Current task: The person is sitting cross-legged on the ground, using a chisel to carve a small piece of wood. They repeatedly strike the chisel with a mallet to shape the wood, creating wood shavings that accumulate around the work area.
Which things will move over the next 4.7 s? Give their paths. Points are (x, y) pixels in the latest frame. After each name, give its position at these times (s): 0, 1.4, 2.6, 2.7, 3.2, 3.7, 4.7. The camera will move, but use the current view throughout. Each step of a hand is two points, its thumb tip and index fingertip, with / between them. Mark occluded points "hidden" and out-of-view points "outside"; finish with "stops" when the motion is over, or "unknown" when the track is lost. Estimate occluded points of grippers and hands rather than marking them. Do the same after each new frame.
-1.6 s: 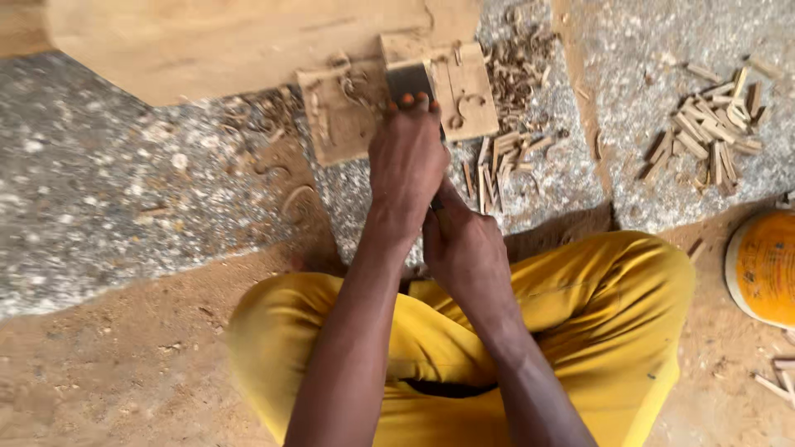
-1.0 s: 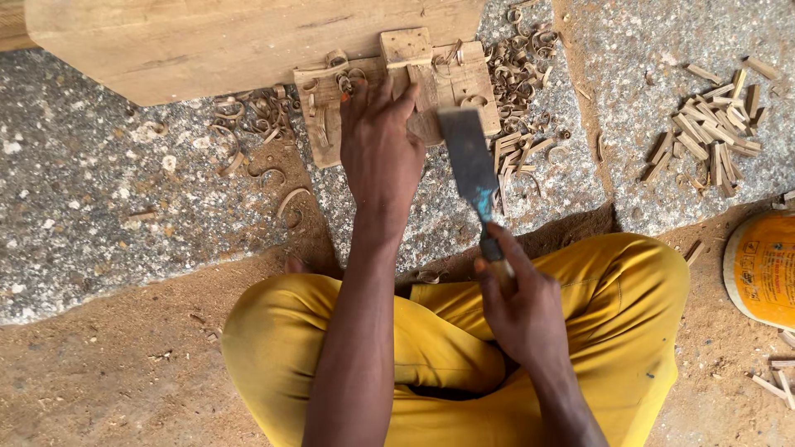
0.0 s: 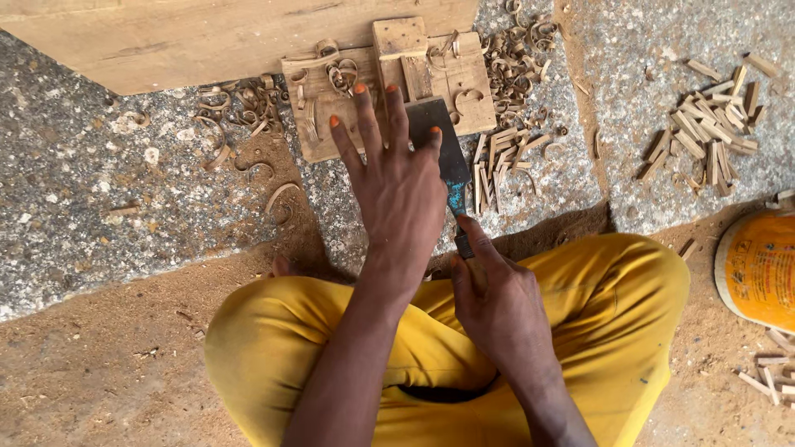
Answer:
wide chisel with wooden handle: (456, 197) (478, 205) (444, 178) (439, 153) (484, 188) (444, 175) (479, 202)
left hand: (419, 169)/(438, 145) (403, 127)/(415, 89) (410, 146)/(430, 112) (414, 138)/(430, 100) (383, 117)/(390, 62) (412, 141)/(428, 122) (404, 126)/(417, 81)
right hand: (455, 264)/(465, 215) (473, 271)/(488, 229) (443, 242)/(453, 189) (442, 225)/(446, 175) (485, 260)/(494, 215) (445, 247)/(454, 194) (477, 271)/(488, 227)

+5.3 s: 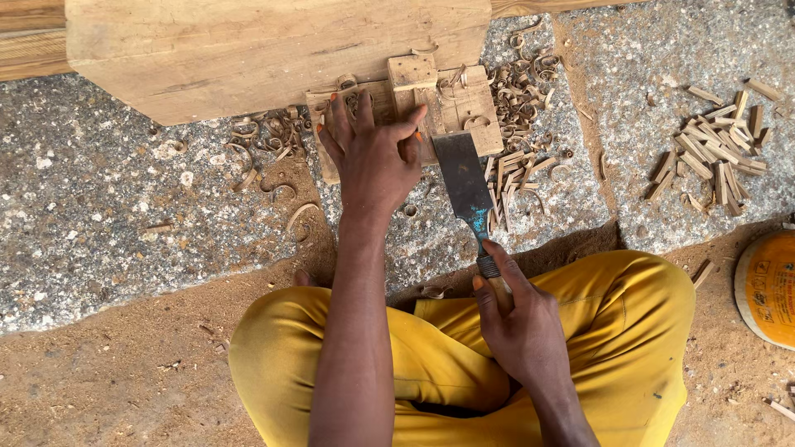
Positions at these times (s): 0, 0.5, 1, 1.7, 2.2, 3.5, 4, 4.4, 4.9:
wide chisel with wooden handle: (477, 221) (466, 217) (450, 206) (457, 178) (445, 192) (457, 184) (524, 187) (515, 198) (518, 228)
small wooden peg: (417, 104) (416, 105) (412, 105) (412, 105) (412, 105) (360, 107) (387, 115) (409, 122) (438, 130)
left hand: (416, 140)/(425, 118) (400, 143)/(421, 115) (403, 177)/(432, 145) (406, 141)/(409, 101) (393, 151)/(423, 130) (364, 102)/(350, 87) (416, 155)/(422, 145) (409, 150)/(422, 139) (439, 125)/(442, 113)
right hand: (476, 285)/(486, 243) (469, 286)/(474, 243) (450, 269)/(457, 223) (455, 237)/(458, 201) (450, 258)/(454, 214) (465, 244)/(469, 202) (520, 245)/(534, 212) (511, 256)/(528, 221) (518, 283)/(526, 253)

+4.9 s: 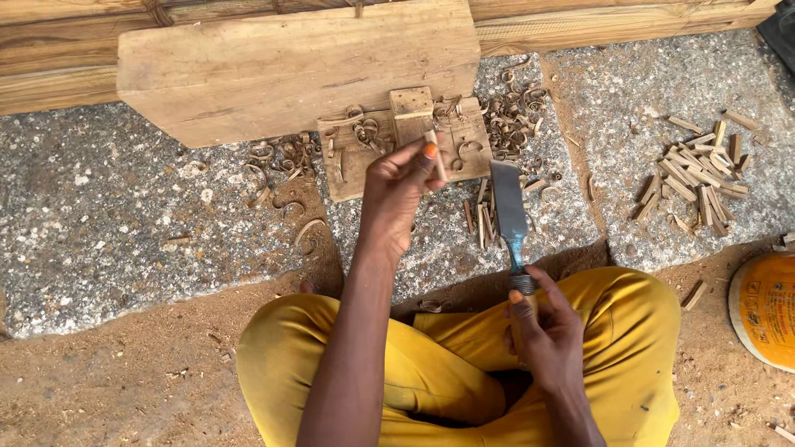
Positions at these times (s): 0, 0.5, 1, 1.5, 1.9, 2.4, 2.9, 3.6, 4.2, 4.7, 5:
wide chisel with wooden handle: (514, 246) (515, 246) (525, 243) (531, 241) (532, 241) (528, 244) (501, 249) (459, 244) (456, 236) (441, 216) (440, 211)
small wooden peg: (436, 155) (453, 154) (456, 161) (459, 156) (440, 143) (423, 131) (422, 132) (416, 133) (416, 133) (411, 127) (411, 127)
left hand: (437, 151)/(441, 142) (445, 160)/(451, 133) (450, 161)/(449, 145) (453, 159)/(446, 136) (414, 150)/(420, 153) (414, 163)/(421, 145) (415, 169)/(420, 153) (406, 175)/(416, 144) (407, 178)/(413, 145) (411, 188)/(425, 166) (422, 170)/(420, 169)
right hand: (515, 298)/(522, 270) (514, 294)/(521, 270) (526, 291)/(532, 266) (531, 288)/(537, 265) (533, 290)/(538, 266) (527, 289)/(533, 267) (497, 302)/(512, 274) (466, 303)/(476, 267) (456, 292)/(467, 258) (443, 273)/(450, 231) (438, 264)/(448, 225)

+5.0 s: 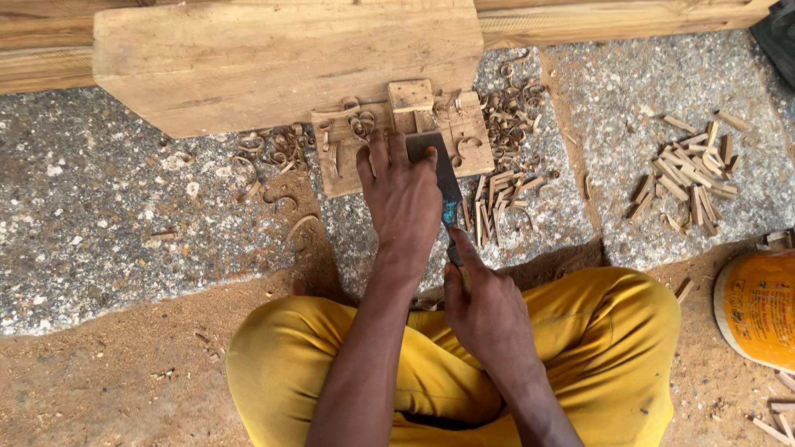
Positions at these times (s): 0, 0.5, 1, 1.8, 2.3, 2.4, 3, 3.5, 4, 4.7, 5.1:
wide chisel with wooden handle: (450, 212) (445, 199) (452, 189) (571, 256) (633, 238) (629, 237) (609, 233) (598, 243) (518, 269) (486, 315) (492, 317)
small wooden peg: (419, 122) (419, 122) (436, 144) (465, 181) (501, 174) (498, 177) (497, 189) hidden hidden hidden hidden
left hand: (430, 167)/(427, 166) (426, 161)/(426, 155) (419, 168)/(425, 128) (472, 169)/(458, 138) (510, 187)/(493, 150) (508, 185)/(492, 152) (506, 200)/(490, 164) (525, 206)/(519, 203) (554, 267)/(530, 247) (506, 315)/(486, 285) (512, 309)/(496, 284)
right hand: (449, 270)/(458, 228) (445, 258)/(450, 216) (455, 251)/(457, 211) (559, 309)/(564, 277) (623, 295)/(626, 264) (619, 293)/(624, 265) (605, 290)/(612, 263) (591, 300)/(601, 272) (511, 335)/(524, 283) (698, 184)/(690, 176) (700, 186)/(695, 175)

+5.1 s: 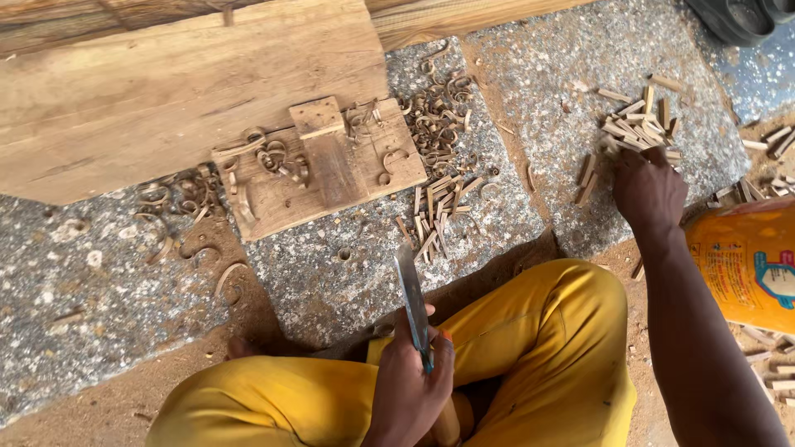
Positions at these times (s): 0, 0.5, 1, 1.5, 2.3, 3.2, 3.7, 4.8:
wide chisel with wooden handle: (425, 350) (406, 347) (386, 349) (371, 339) (476, 271) (454, 272) (406, 269) (394, 276)
small wooden peg: hidden hidden (437, 327) (420, 331) (333, 250) (323, 155) stops
left hand: (443, 340)/(427, 312) (426, 327)/(420, 312) (429, 340)/(431, 309) (427, 349)/(418, 334) (328, 258)/(311, 223) (327, 191)/(326, 171) (318, 197)/(324, 169) (330, 215)/(326, 179)
right hand: (631, 166)/(626, 154) (609, 167)/(605, 167) (454, 328)/(435, 337) (420, 412)/(398, 387) (498, 332)/(472, 343) (476, 329)/(458, 348) (426, 341)/(446, 308) (405, 351)/(422, 296)

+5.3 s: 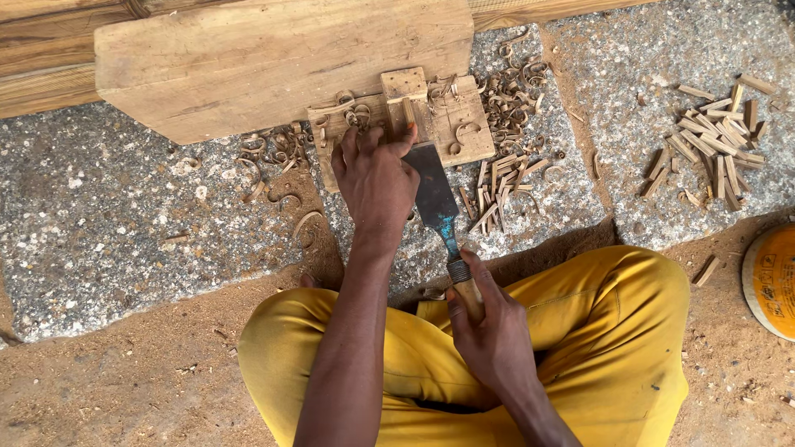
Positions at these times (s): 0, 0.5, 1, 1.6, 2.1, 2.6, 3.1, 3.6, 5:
wide chisel with wooden handle: (446, 228) (443, 225) (443, 225) (443, 226) (443, 224) (443, 223) (444, 223) (443, 223) (416, 192)
left hand: (402, 167)/(409, 138) (401, 163)/(411, 136) (401, 164)/(410, 133) (402, 165)/(411, 135) (402, 163)/(410, 136) (403, 164)/(410, 135) (400, 163)/(410, 136) (398, 162)/(407, 134) (466, 164)/(495, 150)
right hand: (451, 299)/(466, 251) (449, 293)/(462, 246) (449, 290)/(458, 244) (448, 289)/(460, 246) (449, 289)/(459, 247) (448, 288)/(459, 247) (447, 287)/(458, 247) (450, 281)/(457, 240) (424, 236)/(432, 198)

